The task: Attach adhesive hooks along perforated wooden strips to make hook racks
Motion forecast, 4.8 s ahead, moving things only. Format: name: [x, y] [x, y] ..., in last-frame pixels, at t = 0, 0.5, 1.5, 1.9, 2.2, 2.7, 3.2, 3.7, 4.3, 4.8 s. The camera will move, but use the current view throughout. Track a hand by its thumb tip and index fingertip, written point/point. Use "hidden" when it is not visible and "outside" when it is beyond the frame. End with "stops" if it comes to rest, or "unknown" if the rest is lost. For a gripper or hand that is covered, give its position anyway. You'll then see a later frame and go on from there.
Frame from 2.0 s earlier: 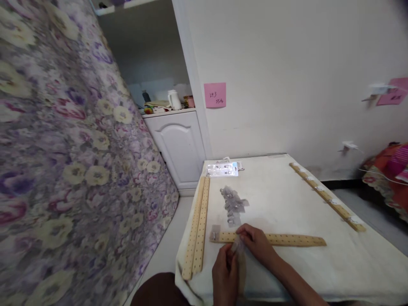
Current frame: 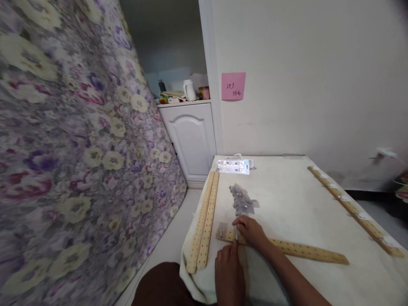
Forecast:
right hand: [240, 226]/[234, 225] [240, 226]/[233, 225] [237, 232]/[234, 225] [236, 233]/[234, 225] [236, 233]/[234, 225] [244, 220]/[240, 219] [247, 221]/[244, 217] [246, 222]/[245, 216] [240, 234]/[240, 227] [240, 234]/[240, 226]

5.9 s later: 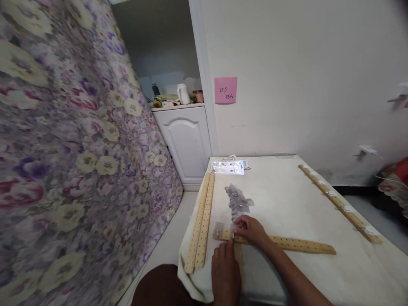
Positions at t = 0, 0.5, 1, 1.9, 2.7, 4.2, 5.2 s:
clear adhesive hook: hidden hidden [243, 218] [257, 218] [251, 234] stops
left hand: [229, 261]/[233, 241] [228, 261]/[232, 242] [229, 260]/[232, 243] [235, 260]/[237, 247] [249, 268]/[251, 245] stops
right hand: [236, 232]/[236, 225] [244, 221]/[242, 219] [242, 224]/[242, 217] [262, 214]/[261, 218] [248, 227]/[244, 229] [248, 227]/[244, 229] [253, 235]/[245, 228]

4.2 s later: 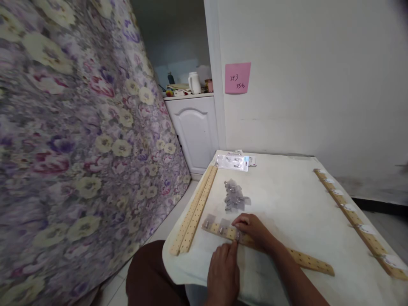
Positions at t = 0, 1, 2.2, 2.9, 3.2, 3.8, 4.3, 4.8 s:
clear adhesive hook: hidden hidden [247, 202] [247, 202] [247, 202] [245, 199] [256, 208] [263, 231]
left hand: [229, 265]/[238, 243] [230, 265]/[238, 242] [230, 262]/[235, 245] [230, 263]/[235, 249] [230, 264]/[236, 249] [226, 263]/[236, 254] [228, 262]/[237, 251] [239, 265]/[246, 255]
right hand: [237, 225]/[233, 226] [240, 234]/[234, 225] [258, 246]/[255, 233] [259, 248]/[257, 241] [257, 247]/[255, 238] [251, 200]/[247, 198] [263, 206]/[262, 208] [262, 223]/[259, 222]

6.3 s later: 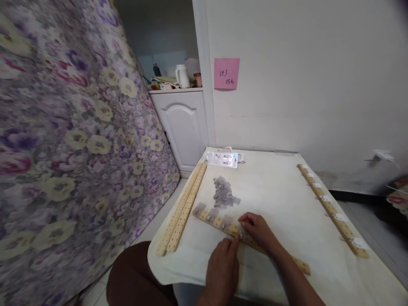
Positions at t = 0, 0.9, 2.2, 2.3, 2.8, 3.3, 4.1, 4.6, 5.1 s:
clear adhesive hook: [237, 201] [237, 201] [237, 201] [237, 201] [237, 201] [235, 199] [266, 225] [264, 241] [263, 240]
left hand: [230, 260]/[239, 239] [230, 260]/[239, 238] [230, 261]/[238, 237] [230, 260]/[238, 237] [229, 258]/[236, 237] [228, 260]/[236, 238] [233, 255]/[238, 240] [250, 271]/[256, 253] [249, 272]/[259, 250]
right hand: [244, 224]/[240, 224] [244, 224]/[241, 224] [241, 231]/[240, 223] [241, 230]/[239, 223] [247, 214]/[244, 213] [237, 202]/[238, 199] [268, 218]/[268, 220] [262, 235]/[256, 232] [263, 234]/[254, 230]

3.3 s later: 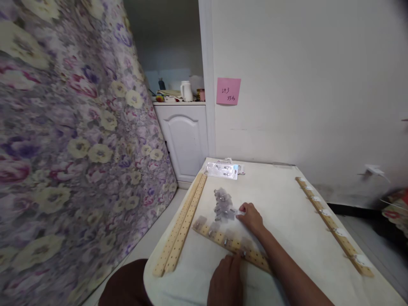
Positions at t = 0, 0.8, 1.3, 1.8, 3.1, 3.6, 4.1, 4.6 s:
clear adhesive hook: [238, 212] [271, 240] [269, 257] stops
left hand: [232, 281]/[240, 255] [237, 274]/[242, 257] [256, 293]/[262, 271] [255, 295]/[265, 268] stops
right hand: [240, 215]/[241, 212] [273, 233]/[272, 235] [268, 252]/[261, 249] [268, 250]/[258, 245] [269, 254]/[260, 246] stops

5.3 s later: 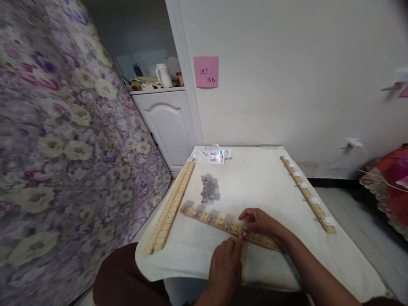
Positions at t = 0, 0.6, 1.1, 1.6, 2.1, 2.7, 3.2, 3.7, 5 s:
clear adhesive hook: hidden hidden hidden [219, 197] [244, 202] [271, 207] [274, 234] [268, 235] [265, 235]
clear adhesive hook: hidden hidden hidden hidden [238, 204] [257, 205] stops
left hand: [233, 259]/[242, 238] [231, 258]/[239, 239] [224, 256]/[228, 255] [225, 257]/[228, 253] [222, 254]/[229, 249] [225, 252]/[231, 244] [246, 269]/[255, 260] [250, 266]/[261, 248] [252, 263]/[261, 244]
right hand: [247, 231]/[241, 222] [249, 216]/[247, 214] [227, 202]/[225, 200] [221, 199]/[221, 197] [247, 200]/[246, 201] [273, 206]/[276, 208] [273, 227]/[268, 223] [268, 230]/[263, 226] [268, 229]/[262, 226]

